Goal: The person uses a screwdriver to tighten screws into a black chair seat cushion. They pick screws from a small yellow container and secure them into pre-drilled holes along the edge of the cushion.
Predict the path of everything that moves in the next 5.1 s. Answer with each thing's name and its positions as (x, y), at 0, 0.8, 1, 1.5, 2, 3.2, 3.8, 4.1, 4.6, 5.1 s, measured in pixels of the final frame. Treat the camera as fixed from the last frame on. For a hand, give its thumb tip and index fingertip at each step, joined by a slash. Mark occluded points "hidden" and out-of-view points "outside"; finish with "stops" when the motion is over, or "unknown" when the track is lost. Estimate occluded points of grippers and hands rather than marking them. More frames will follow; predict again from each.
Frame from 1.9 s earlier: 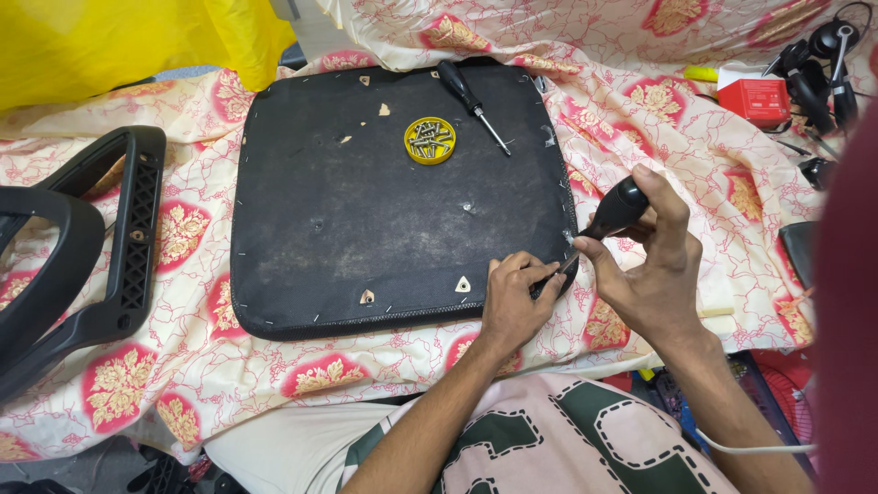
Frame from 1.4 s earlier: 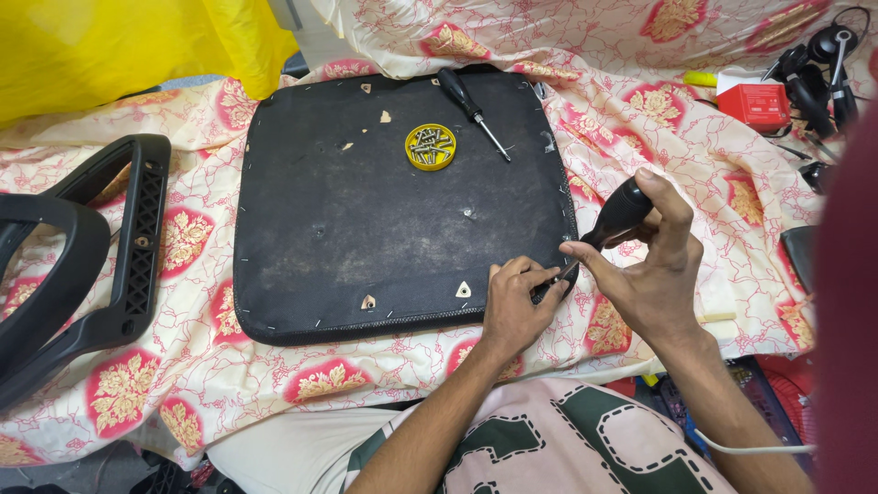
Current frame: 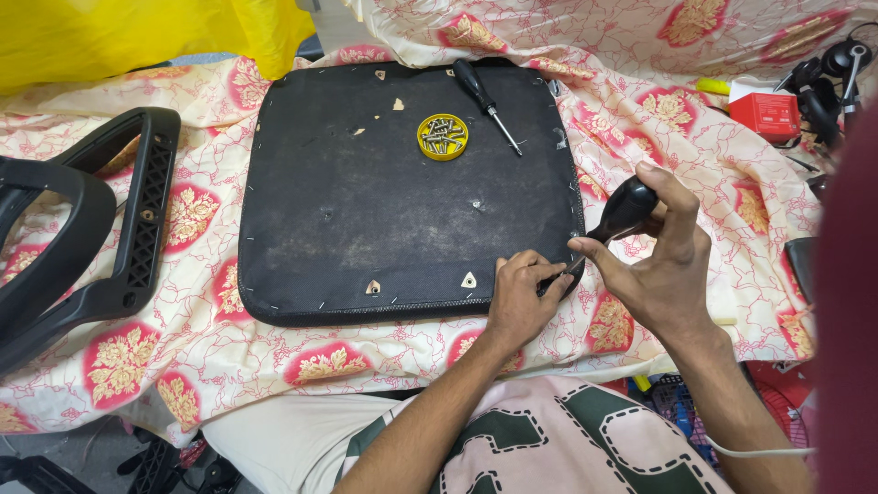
right hand: (576, 238)/(642, 170) (582, 240)/(649, 177) (590, 240)/(648, 168) (591, 235)/(653, 170) (589, 227)/(666, 167) (580, 234)/(658, 169) (584, 235)/(641, 167) (585, 237)/(640, 174) stops

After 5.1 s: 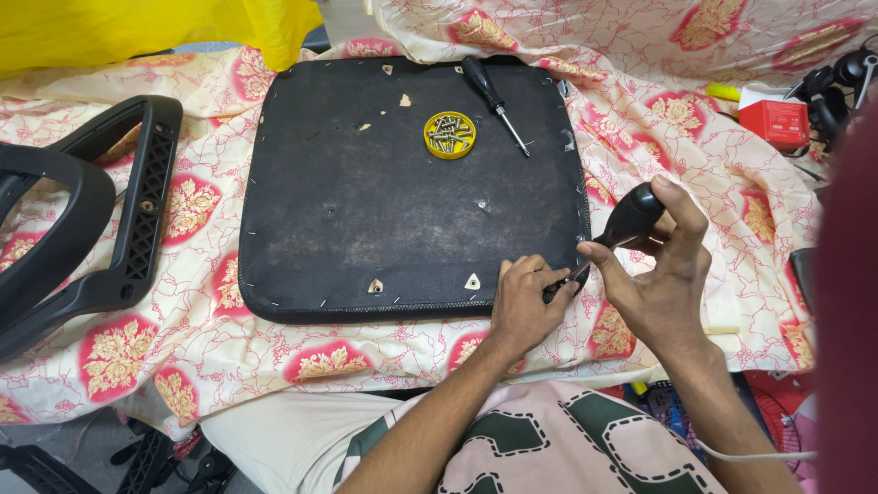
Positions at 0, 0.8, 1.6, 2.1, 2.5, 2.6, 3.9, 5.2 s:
right hand: (583, 242)/(658, 180) (602, 237)/(679, 170) (600, 241)/(676, 180) (602, 239)/(673, 172) (599, 243)/(662, 173) (594, 240)/(662, 174) (598, 241)/(663, 178) (591, 238)/(662, 173)

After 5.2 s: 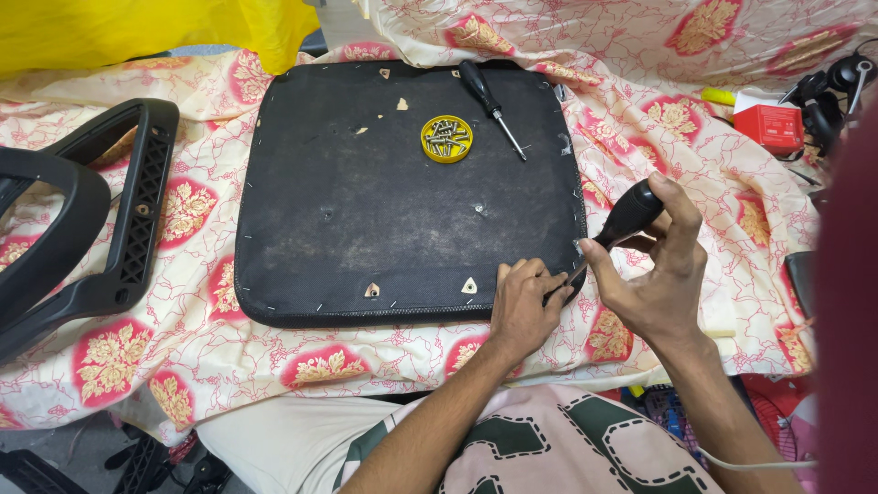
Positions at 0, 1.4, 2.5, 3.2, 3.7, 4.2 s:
large black-handled screwdriver: (626, 220) (623, 223) (605, 228) (613, 220) stops
right hand: (587, 244)/(657, 179) (585, 253)/(651, 184) (570, 248)/(625, 186) (584, 241)/(642, 173) stops

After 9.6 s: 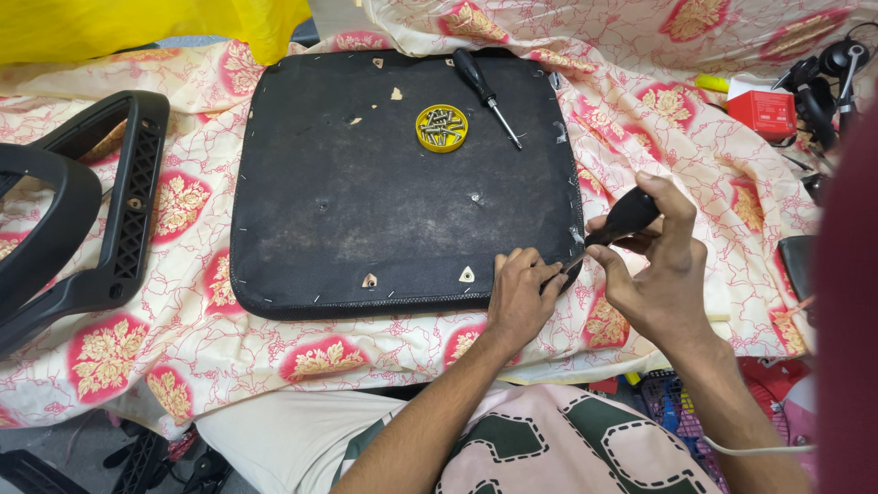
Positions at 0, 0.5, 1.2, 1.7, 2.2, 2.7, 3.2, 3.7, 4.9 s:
large black-handled screwdriver: (623, 221) (613, 223) (616, 209) (599, 220) (614, 219) (593, 213) (608, 196) (601, 204) (602, 195)
right hand: (588, 243)/(644, 178) (585, 243)/(634, 182) (587, 233)/(642, 163) (609, 250)/(603, 186) (582, 238)/(638, 179) (570, 235)/(613, 165) (569, 222)/(636, 144) (566, 227)/(629, 158) (556, 223)/(620, 148)

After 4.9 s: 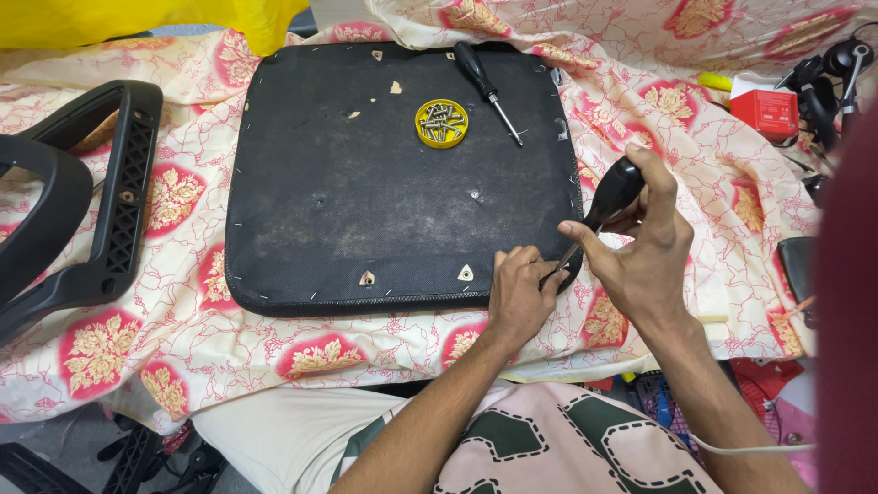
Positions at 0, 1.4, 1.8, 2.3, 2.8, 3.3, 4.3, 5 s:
large black-handled screwdriver: (609, 198) (669, 228) (658, 232) (622, 232) (622, 224) (617, 217) (613, 209) (621, 210)
right hand: (561, 224)/(630, 151) (633, 245)/(725, 205) (630, 249)/(702, 209) (616, 259)/(640, 204) (595, 241)/(654, 192) (594, 242)/(652, 182) (574, 234)/(640, 171) (584, 243)/(656, 183)

